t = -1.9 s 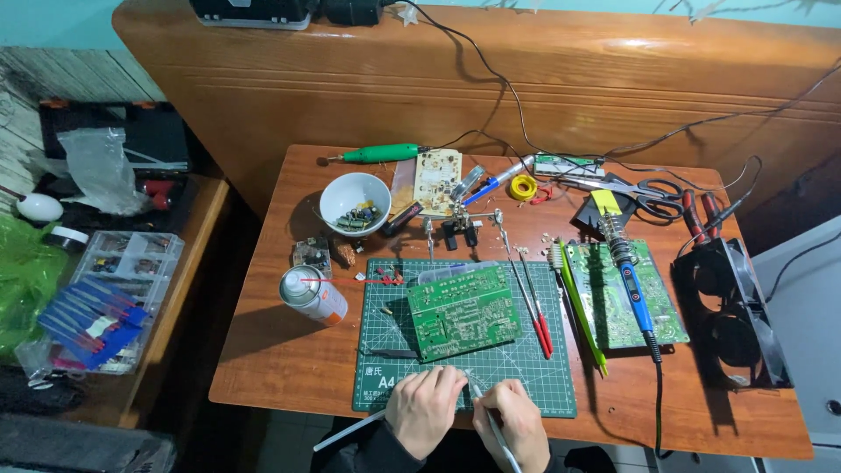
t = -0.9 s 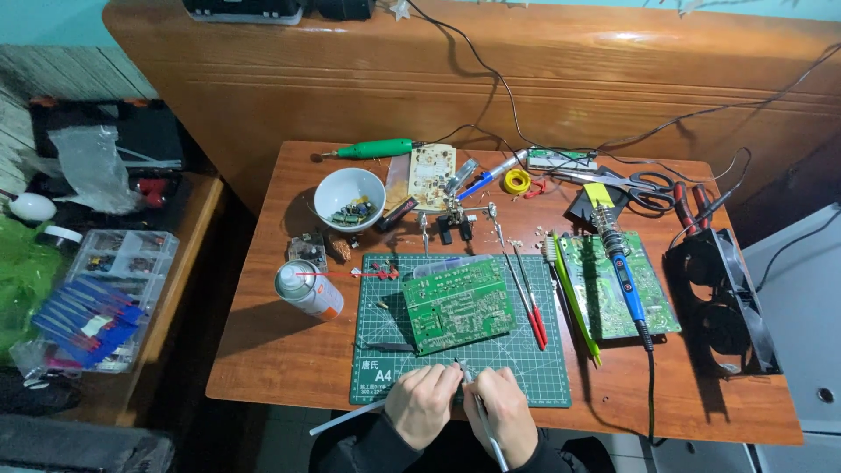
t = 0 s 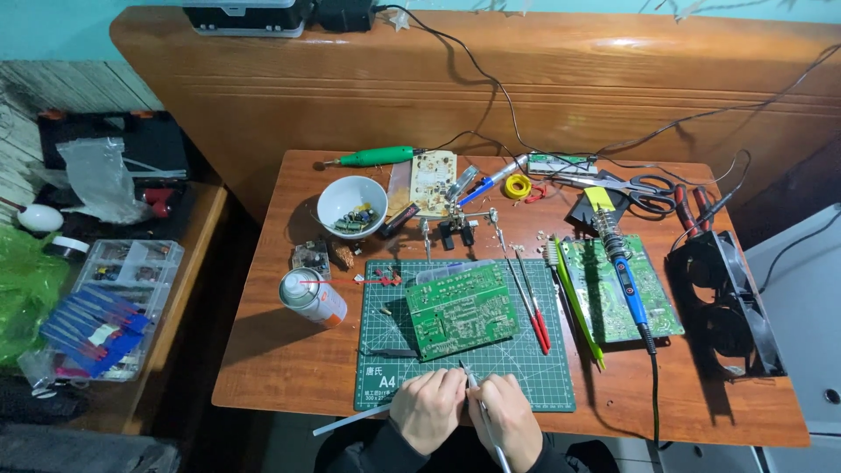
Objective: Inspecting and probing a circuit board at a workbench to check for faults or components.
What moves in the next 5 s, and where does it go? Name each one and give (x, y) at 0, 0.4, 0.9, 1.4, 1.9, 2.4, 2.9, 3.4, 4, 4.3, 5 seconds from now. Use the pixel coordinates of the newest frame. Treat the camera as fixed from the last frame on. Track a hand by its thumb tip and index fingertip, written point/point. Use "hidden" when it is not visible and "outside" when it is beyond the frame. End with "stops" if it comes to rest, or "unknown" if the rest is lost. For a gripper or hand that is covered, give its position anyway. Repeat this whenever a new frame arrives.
silver craft knife: (486, 419) (485, 414) (492, 418) (488, 409) (521, 423) (515, 421) (497, 422) stops
right hand: (471, 390)/(479, 407) (474, 392)/(481, 407) (478, 392)/(485, 409) (477, 384)/(484, 399) (505, 393)/(516, 408) (500, 390)/(511, 406) (481, 395)/(492, 409) (479, 397)/(489, 411) (478, 395)/(490, 411) (477, 393)/(488, 411) (483, 392)/(493, 405)

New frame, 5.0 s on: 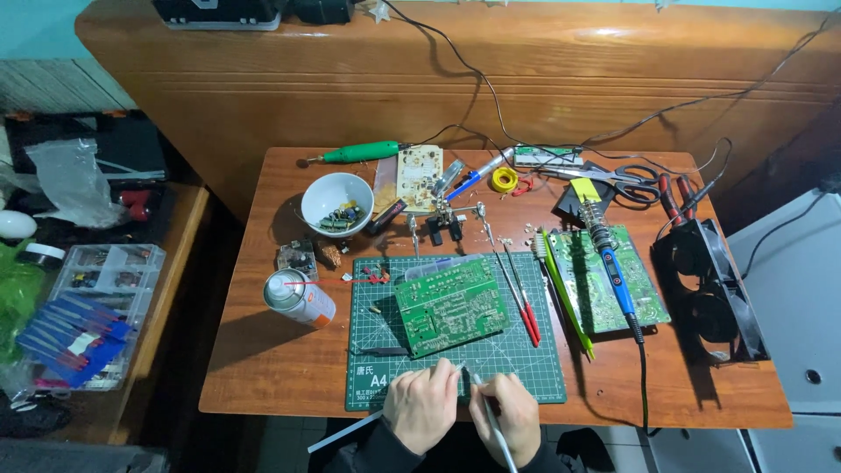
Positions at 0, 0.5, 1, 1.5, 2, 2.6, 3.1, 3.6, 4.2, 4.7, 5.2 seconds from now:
silver craft knife: (491, 419) (491, 420) (489, 418) (486, 417) (481, 415) (482, 417) (481, 416) (476, 414) (476, 409) (482, 415) (507, 407)
right hand: (473, 388)/(483, 400) (470, 390)/(483, 408) (470, 391)/(483, 406) (468, 392)/(479, 405) (463, 384)/(471, 402) (463, 389)/(469, 401) (464, 385)/(469, 398) (460, 378)/(468, 398) (458, 377)/(472, 395) (462, 391)/(470, 394) (488, 384)/(488, 372)

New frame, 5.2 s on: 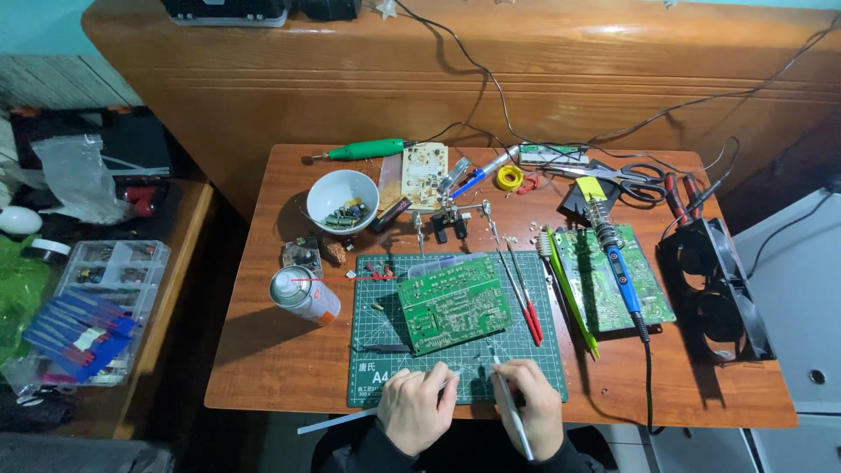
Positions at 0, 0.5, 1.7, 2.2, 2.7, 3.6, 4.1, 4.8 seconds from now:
silver craft knife: (511, 405) (493, 405) (497, 417) (483, 423) (482, 419) (480, 416) (488, 416) (489, 415)
right hand: (492, 382)/(492, 369) (499, 383)/(484, 377) (472, 392)/(480, 396) (461, 395)/(473, 404) (462, 395)/(474, 407) (461, 388)/(471, 399) (471, 387)/(478, 395) (473, 385)/(484, 400)

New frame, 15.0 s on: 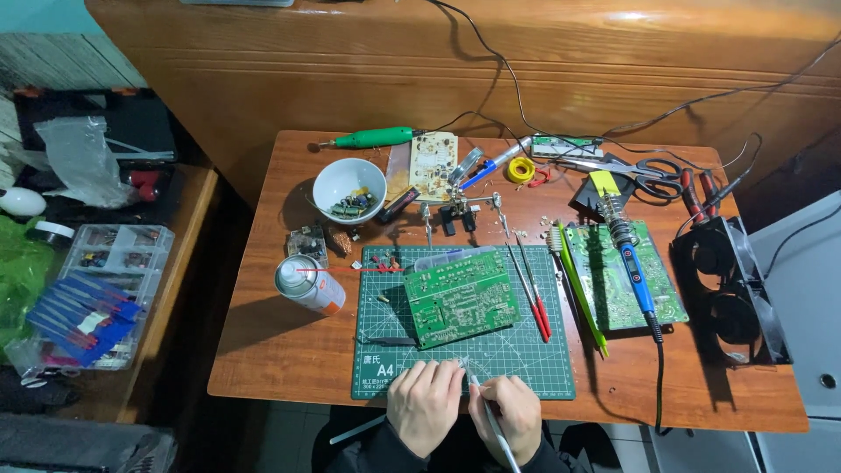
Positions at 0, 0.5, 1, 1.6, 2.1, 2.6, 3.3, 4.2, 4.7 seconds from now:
silver craft knife: (491, 418) (492, 417) (486, 417) (482, 407) (496, 418) (515, 414) (522, 405) (493, 416) (494, 419)
right hand: (474, 385)/(486, 404) (474, 385)/(484, 402) (468, 383)/(480, 400) (466, 376)/(477, 391) (481, 383)/(492, 403) (498, 376)/(505, 396) (508, 369)/(519, 387) (475, 385)/(487, 399) (474, 386)/(486, 402)

